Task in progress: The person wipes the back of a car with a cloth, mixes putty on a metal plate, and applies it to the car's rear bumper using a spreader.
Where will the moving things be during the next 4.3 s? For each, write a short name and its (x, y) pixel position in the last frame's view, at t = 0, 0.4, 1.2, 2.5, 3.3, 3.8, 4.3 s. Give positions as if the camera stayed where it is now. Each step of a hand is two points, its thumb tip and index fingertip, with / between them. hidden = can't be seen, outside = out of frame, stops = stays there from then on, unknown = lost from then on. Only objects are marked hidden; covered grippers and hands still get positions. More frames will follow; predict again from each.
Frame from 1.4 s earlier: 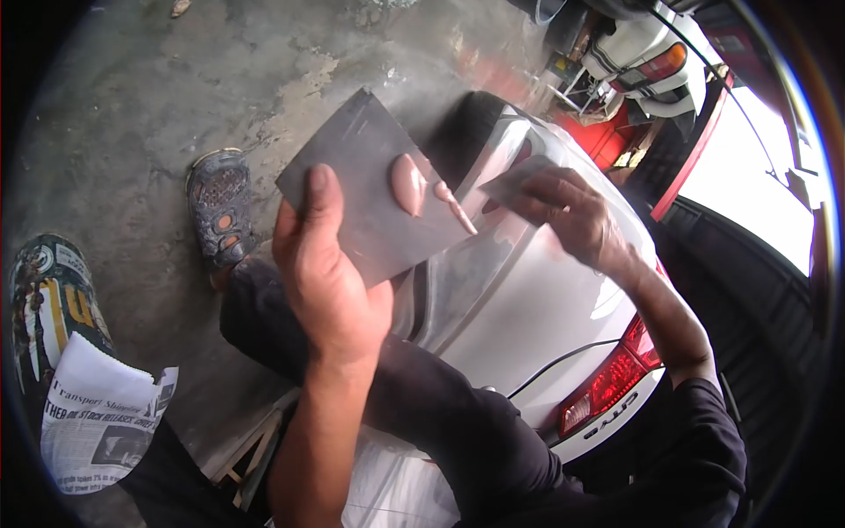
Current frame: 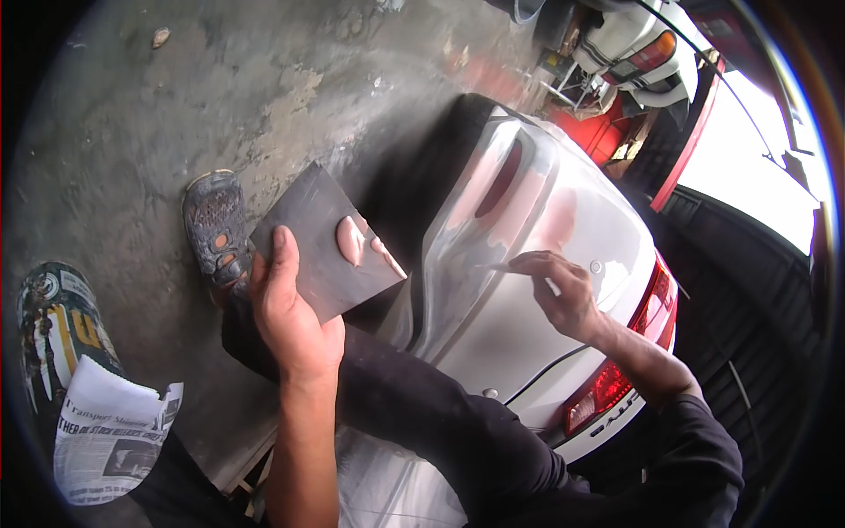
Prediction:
large metal putty mixing plate: (327, 242) (352, 243) (362, 245) (429, 327) (599, 526) outside outside
small metal putty spreader: (508, 268) (560, 232) (535, 219) (548, 371) (588, 490) outside (655, 506)
left hand: (274, 224)/(293, 203) (301, 224)/(324, 204) (321, 225)/(337, 210) (393, 309)/(405, 283) outside outside unknown
right hand: (542, 274)/(523, 263) (561, 251)/(544, 232) (542, 246)/(517, 232) (551, 395)/(574, 385) (568, 518)/(591, 523) outside (632, 526)/(659, 520)

